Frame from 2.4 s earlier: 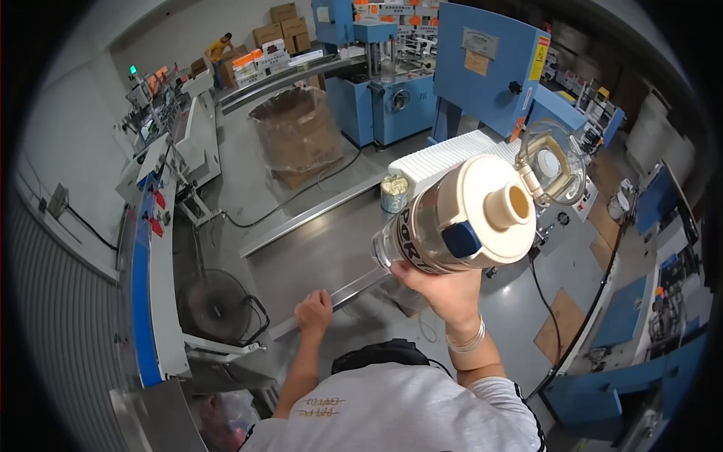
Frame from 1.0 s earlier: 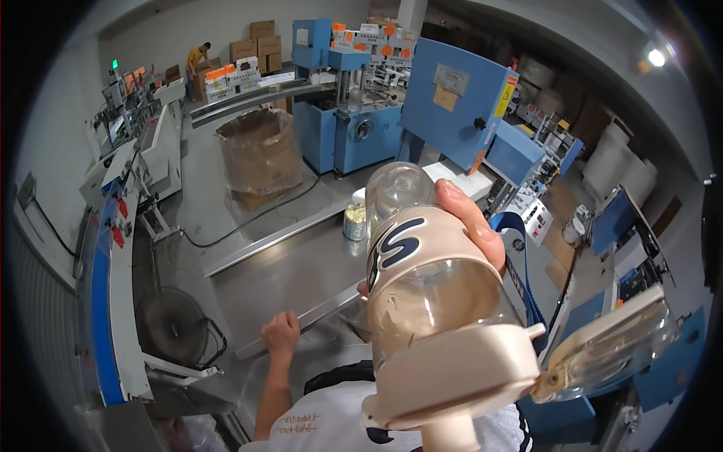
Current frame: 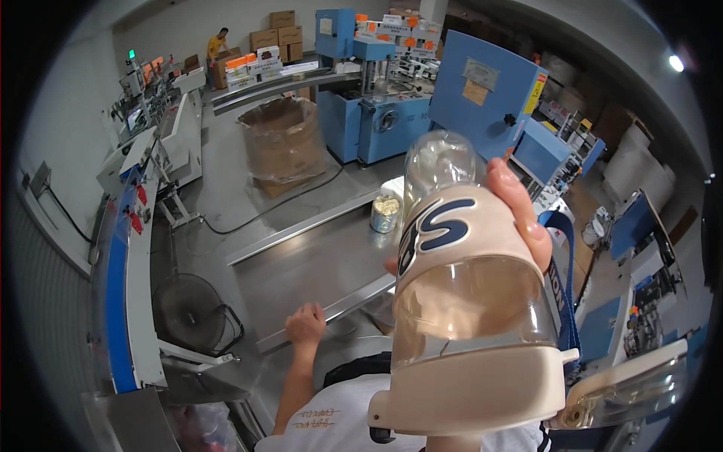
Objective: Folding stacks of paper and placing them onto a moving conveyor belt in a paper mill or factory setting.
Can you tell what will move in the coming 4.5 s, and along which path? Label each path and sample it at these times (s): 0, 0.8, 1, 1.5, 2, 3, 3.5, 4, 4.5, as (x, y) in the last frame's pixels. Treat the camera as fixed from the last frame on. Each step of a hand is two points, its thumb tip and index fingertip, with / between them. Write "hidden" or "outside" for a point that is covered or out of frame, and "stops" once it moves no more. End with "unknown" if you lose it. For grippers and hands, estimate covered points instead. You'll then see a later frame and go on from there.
clear sports water bottle with beige flip lid: (469, 277) (449, 246) (451, 251) (452, 255) (446, 257) (431, 263) (423, 263) (422, 265) (434, 267)
right hand: (460, 262)/(463, 213) (420, 267)/(445, 237) (421, 273)/(442, 241) (426, 277)/(446, 245) (414, 282)/(432, 250) (396, 295)/(419, 255) (389, 302)/(418, 253) (386, 303)/(415, 253) (387, 304)/(400, 272)

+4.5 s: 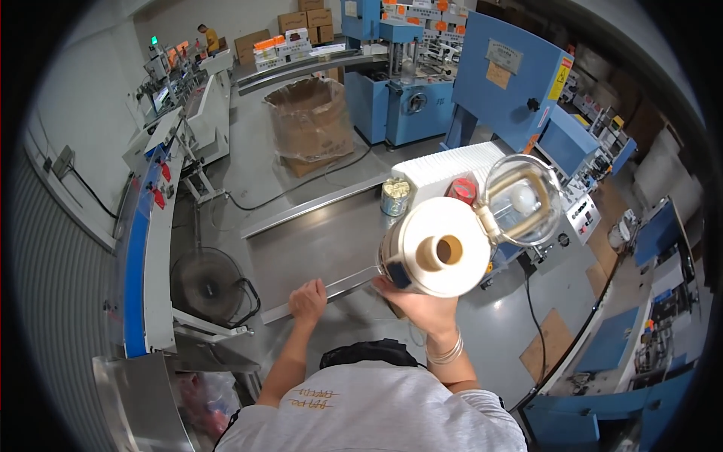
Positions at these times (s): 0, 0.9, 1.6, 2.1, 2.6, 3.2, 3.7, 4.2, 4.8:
clear sports water bottle with beige flip lid: (429, 251) (479, 294) (501, 280) (469, 296) (423, 244) (428, 250) (428, 250) (422, 252) (431, 270)
right hand: (378, 285)/(394, 253) (391, 261)/(506, 215) (619, 253)/(566, 148) (432, 238)/(472, 179) (384, 282)/(413, 239) (389, 287)/(413, 247) (385, 291)/(424, 240) (380, 293)/(419, 242) (380, 310)/(405, 260)

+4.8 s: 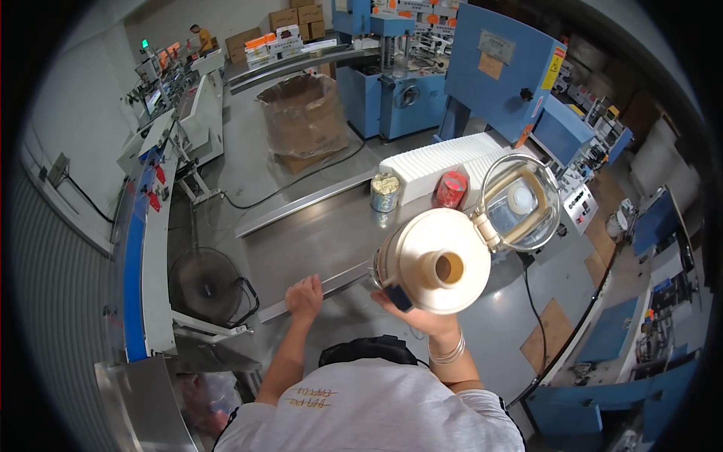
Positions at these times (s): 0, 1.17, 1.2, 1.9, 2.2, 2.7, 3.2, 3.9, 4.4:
clear sports water bottle with beige flip lid: (425, 262) (429, 298) (431, 296) (495, 278) (485, 269) (455, 278) (387, 273) (412, 321) (433, 318)
left hand: (315, 277)/(312, 287) (315, 277)/(312, 288) (316, 277)/(312, 288) (321, 274)/(317, 283) (317, 275)/(313, 285) (314, 280)/(310, 289) (312, 278)/(310, 285) (385, 219)/(423, 238) (438, 299)/(444, 281)
right hand: (375, 305)/(398, 253) (412, 278)/(471, 239) (416, 276)/(477, 239) (616, 260)/(574, 138) (606, 236)/(540, 131) (480, 175)/(436, 182) (374, 309)/(393, 254) (405, 355)/(406, 305) (416, 351)/(429, 305)

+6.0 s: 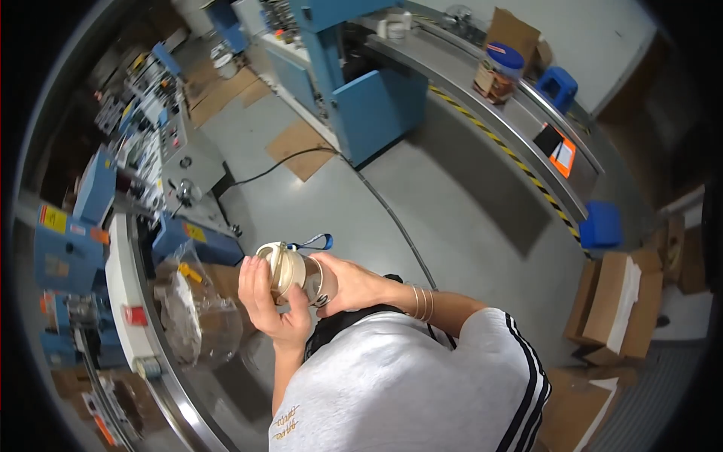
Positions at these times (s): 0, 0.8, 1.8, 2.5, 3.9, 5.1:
clear sports water bottle with beige flip lid: (296, 278) (567, 105) hidden hidden hidden hidden
long stack of white folded paper: (122, 316) (122, 316) (122, 316) (122, 316) (122, 316) (138, 327)
left hand: (295, 283)/(262, 260) (326, 248)/(321, 248) (320, 332)/(325, 333) (260, 381)/(254, 371) (163, 381)/(164, 380) (155, 373)/(161, 373)
right hand: (322, 316)/(306, 265) (551, 116)/(542, 97) (395, 161)/(391, 154) (220, 356)/(216, 355) (165, 354)/(163, 354) (130, 310)/(125, 312)

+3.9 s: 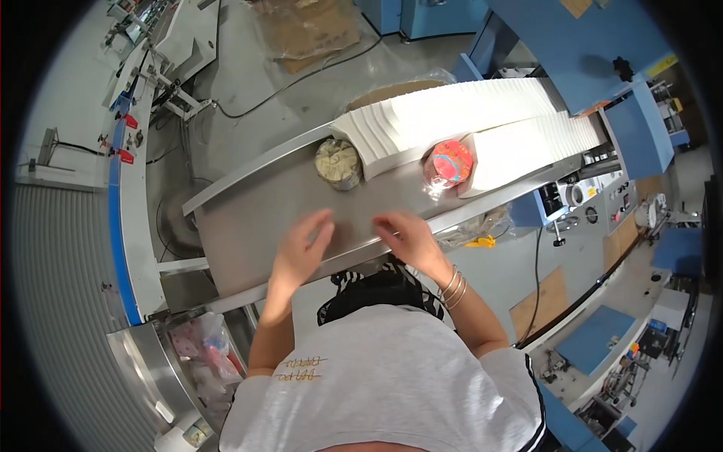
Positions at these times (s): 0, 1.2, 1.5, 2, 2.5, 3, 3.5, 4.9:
blue can with pale yellow top: (339, 164) (339, 164) (339, 164) (329, 189) (375, 215) stops
left hand: (330, 229)/(330, 213) (340, 138)/(341, 144) (352, 133)/(355, 139) (334, 129)/(341, 141) (330, 124)/(342, 134) (362, 126)/(345, 132) (361, 127)/(335, 136) (362, 129)/(340, 137)
right hand: (382, 230)/(381, 219) (475, 163)/(476, 149) (382, 215)/(375, 191) (325, 223)/(316, 210) (384, 249)/(375, 243) (518, 88)/(520, 84) (512, 87)/(514, 89) (503, 92)/(511, 96)

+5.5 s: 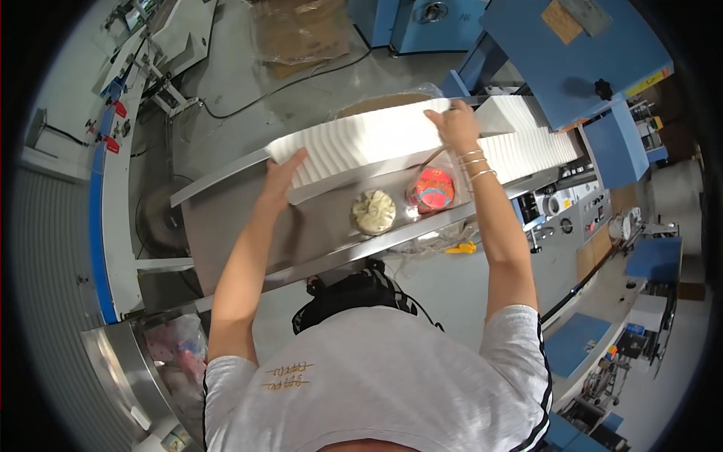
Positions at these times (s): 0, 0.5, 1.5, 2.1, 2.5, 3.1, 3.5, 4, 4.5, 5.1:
blue can with pale yellow top: (373, 211) (373, 211) (437, 111) (472, 125) (472, 125) (472, 125) (472, 125) hidden hidden hidden
long stack of white folded paper: (361, 145) (273, 182) (316, 174) (318, 174) (296, 187) (277, 215) (275, 212) (198, 224) (135, 368) (139, 392)
left hand: (305, 151)/(286, 155) (210, 194)/(212, 186) (232, 190)/(225, 179) (234, 190)/(221, 184) (231, 195)/(223, 183) (210, 232)/(211, 220) (226, 229)/(219, 206) (168, 270)/(159, 250) (144, 402)/(148, 396) (157, 429)/(161, 440)
right hand: (425, 114)/(446, 121) (337, 152)/(369, 155) (413, 147)/(449, 101) (425, 132)/(440, 146) (368, 161)/(387, 164) (364, 182)/(358, 185) (326, 209)/(328, 186) (253, 200)/(254, 166) (123, 334)/(121, 321) (122, 362)/(121, 350)

